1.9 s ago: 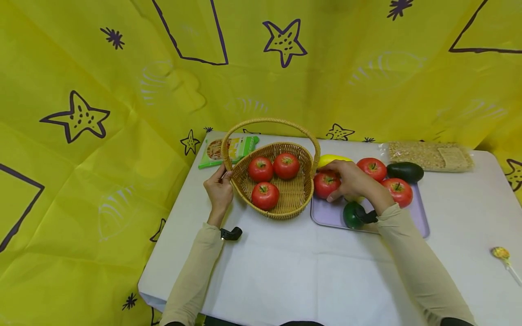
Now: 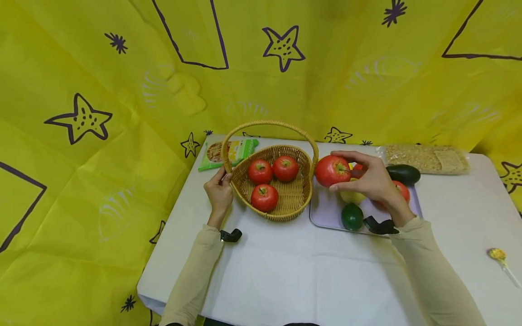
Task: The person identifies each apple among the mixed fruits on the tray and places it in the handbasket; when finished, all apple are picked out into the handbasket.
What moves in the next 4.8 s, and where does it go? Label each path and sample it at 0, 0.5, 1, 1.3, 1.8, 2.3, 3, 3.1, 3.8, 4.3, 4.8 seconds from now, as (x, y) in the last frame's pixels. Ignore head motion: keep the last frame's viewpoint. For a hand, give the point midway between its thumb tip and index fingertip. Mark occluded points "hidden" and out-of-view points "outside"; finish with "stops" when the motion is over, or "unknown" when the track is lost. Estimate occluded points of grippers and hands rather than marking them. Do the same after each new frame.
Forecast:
red apple: (333, 171) (329, 180) (309, 189) (300, 190) (294, 189) (289, 190) (290, 193) (290, 193) (289, 197) stops
right hand: (337, 170) (334, 179) (314, 191) (304, 191) (296, 189) (291, 188) (291, 193) (291, 193) (289, 195) (289, 196) (295, 194)

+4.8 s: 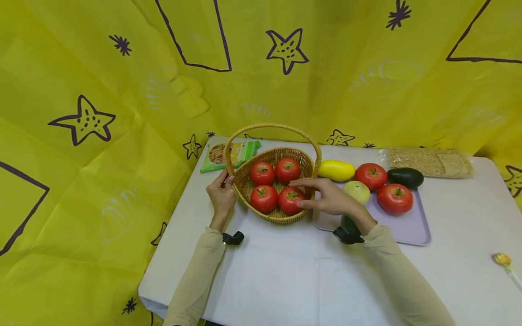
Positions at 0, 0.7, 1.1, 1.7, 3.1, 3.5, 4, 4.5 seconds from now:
red apple: (395, 199) (395, 199) (395, 199) (395, 199) (395, 204) (395, 201) (370, 197) (343, 196)
right hand: (298, 196) (357, 187) (385, 187) (405, 195) (401, 200) (402, 197) (380, 193) (351, 192)

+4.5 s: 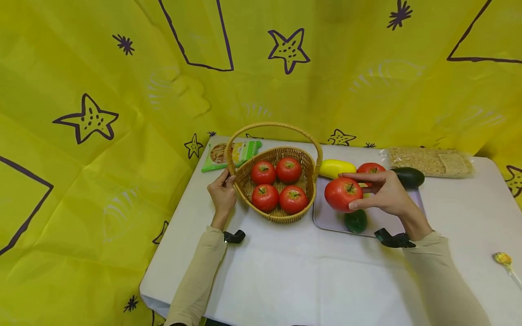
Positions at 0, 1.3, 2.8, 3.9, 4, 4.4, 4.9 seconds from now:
red apple: (343, 195) (278, 186) (250, 175) stops
right hand: (352, 191) (283, 181) (251, 170) stops

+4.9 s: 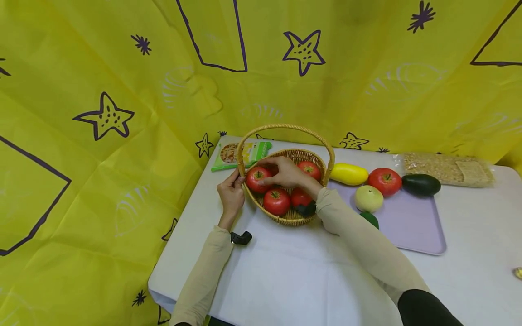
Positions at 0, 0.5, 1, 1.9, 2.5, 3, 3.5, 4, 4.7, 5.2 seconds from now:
red apple: (384, 182) (384, 182) (384, 182) (384, 182) (384, 182) (385, 181) (386, 181) (392, 172) (369, 177) (346, 185)
right hand: (262, 173) (281, 170) (319, 174) (392, 168) (393, 179) (389, 183) (388, 180) (397, 169) (376, 175) (354, 183)

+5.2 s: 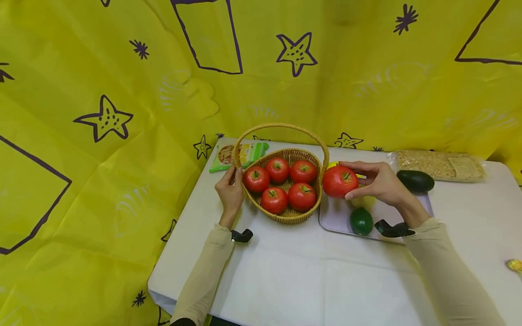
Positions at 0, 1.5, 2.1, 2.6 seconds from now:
red apple: (340, 182) (295, 181) (285, 176) (284, 175)
right hand: (348, 180) (300, 178) (288, 173) (287, 171)

